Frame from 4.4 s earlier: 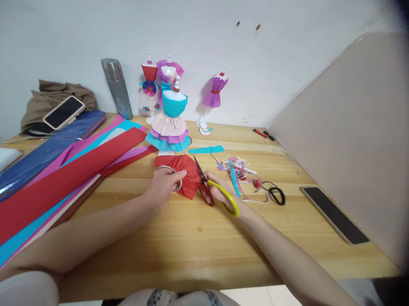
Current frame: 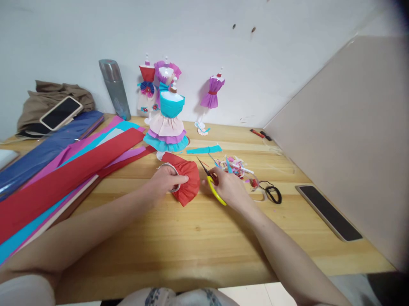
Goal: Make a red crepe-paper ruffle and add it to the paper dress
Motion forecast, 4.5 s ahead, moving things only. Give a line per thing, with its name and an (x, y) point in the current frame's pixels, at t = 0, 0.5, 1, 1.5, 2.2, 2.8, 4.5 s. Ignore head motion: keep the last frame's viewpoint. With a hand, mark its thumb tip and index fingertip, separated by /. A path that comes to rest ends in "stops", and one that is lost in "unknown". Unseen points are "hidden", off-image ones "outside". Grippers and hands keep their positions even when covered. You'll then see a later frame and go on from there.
scissors with yellow and red handles: (211, 180) (207, 185) (214, 197) stops
red crepe-paper ruffle: hidden (187, 183) (182, 203) (189, 183) (197, 178) (190, 185) (189, 190)
thin white tape roll: hidden (172, 175) (173, 189) (182, 175) (192, 160) (189, 164) hidden
right hand: (206, 179)/(209, 176) (211, 185)/(209, 180) (176, 189)/(158, 168) (185, 151)/(172, 151) (206, 157)/(201, 153) (206, 169)/(198, 171) (178, 171)/(189, 181)

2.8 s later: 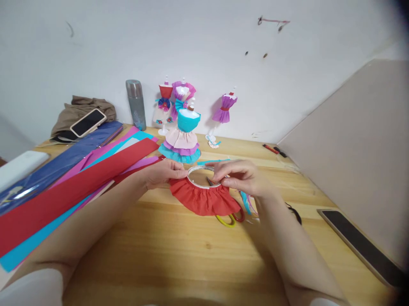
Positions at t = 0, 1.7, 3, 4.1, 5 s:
red crepe-paper ruffle: (204, 198) (202, 202) (214, 196) (202, 191) (195, 205)
thin white tape roll: (204, 177) hidden (196, 176) (187, 164) (190, 186)
left hand: (196, 174)/(182, 181) (199, 192)/(200, 188) (207, 193)/(194, 195) (192, 181)/(194, 184) (196, 198)/(180, 196)
right hand: (222, 183)/(213, 184) (193, 182)/(202, 193) (214, 169)/(216, 180) (211, 183)/(204, 189) (192, 196)/(196, 194)

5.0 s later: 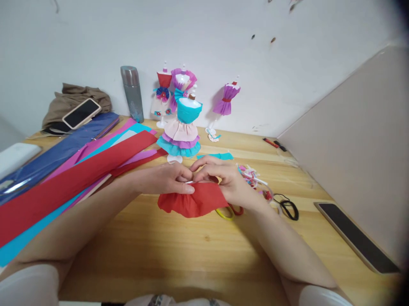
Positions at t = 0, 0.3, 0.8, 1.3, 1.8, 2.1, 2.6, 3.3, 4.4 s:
red crepe-paper ruffle: (194, 200) (195, 194) (194, 189) (199, 183) (202, 185) (199, 176) (193, 188) (189, 195) (196, 197)
thin white tape roll: (190, 180) (189, 175) (187, 172) (191, 169) (197, 171) (199, 161) (197, 170) (193, 175) (193, 168)
left hand: (195, 192)/(179, 190) (193, 188)/(184, 188) (191, 181)/(194, 179) (194, 176)/(198, 175) (193, 178)/(198, 177) (194, 162)/(194, 166) (192, 162)/(184, 173) (192, 184)/(175, 188) (189, 182)/(188, 187)
right hand: (192, 190)/(195, 188) (191, 184)/(197, 182) (191, 176)/(199, 178) (197, 173)/(203, 171) (197, 176)/(200, 176) (198, 166)/(202, 167) (193, 174)/(195, 176) (194, 184)/(196, 183) (226, 169)/(207, 168)

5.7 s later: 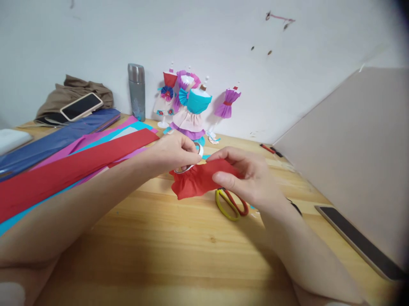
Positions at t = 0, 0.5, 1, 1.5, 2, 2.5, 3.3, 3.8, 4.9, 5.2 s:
red crepe-paper ruffle: (201, 179) (195, 184) (195, 186) (197, 185) (200, 181) (197, 178) (198, 179) hidden (201, 179) (201, 179)
left hand: (195, 161)/(193, 166) (196, 163)/(193, 169) (198, 164)/(193, 172) (197, 165)/(191, 175) (195, 174)/(201, 174) (192, 169)/(202, 169) (192, 169)/(204, 171) unknown
right hand: (204, 173)/(207, 168) (201, 175)/(200, 181) (200, 170)/(203, 174) (198, 171)/(206, 174) (202, 166)/(212, 172) (214, 164)/(211, 172) (208, 164)/(203, 169) (212, 156)/(212, 165) (209, 164)/(210, 170) (208, 162)/(212, 166)

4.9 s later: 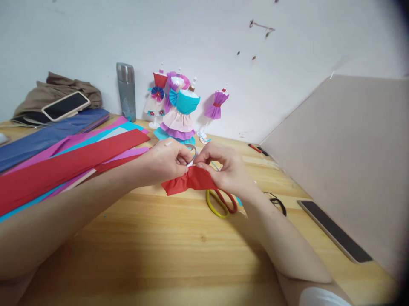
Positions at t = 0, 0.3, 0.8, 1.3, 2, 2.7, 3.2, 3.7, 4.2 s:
thin white tape roll: (189, 156) (189, 155) (188, 156) (188, 158) (189, 155) (181, 155) (182, 157) (182, 158) (182, 162)
left hand: (185, 169)/(190, 173) (185, 168)/(188, 174) (182, 169)/(187, 177) (187, 168)/(181, 177) (185, 170)/(182, 174) (184, 164)/(182, 168) stops
right hand: (197, 164)/(198, 170) (196, 162)/(200, 166) (188, 165)/(203, 161) (186, 169)/(200, 166) (193, 164)/(202, 169) (195, 177)/(192, 184) (190, 173)/(192, 181) (190, 169)/(192, 173) (188, 173)/(190, 178)

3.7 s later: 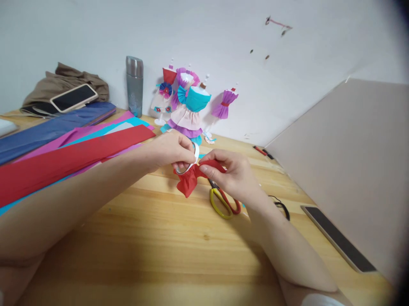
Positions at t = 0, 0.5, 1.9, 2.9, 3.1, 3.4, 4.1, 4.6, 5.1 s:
red crepe-paper ruffle: (192, 178) (192, 181) (194, 183) (196, 182) (194, 181) (193, 179) (193, 181) (191, 181) (197, 185)
left hand: (192, 162)/(191, 165) (190, 166)/(191, 167) (193, 167)/(194, 170) (191, 172)/(193, 171) (190, 171)/(192, 169) (190, 168)/(191, 167) (191, 171)/(194, 170) (192, 170)/(193, 171) (194, 170)/(198, 172)
right hand: (198, 167)/(199, 171) (196, 170)/(198, 176) (198, 170)/(206, 172) (199, 169)/(208, 170) (204, 165)/(208, 168) (205, 167)/(205, 173) (202, 165)/(205, 166) (202, 165)/(204, 171) (199, 165)/(211, 162)

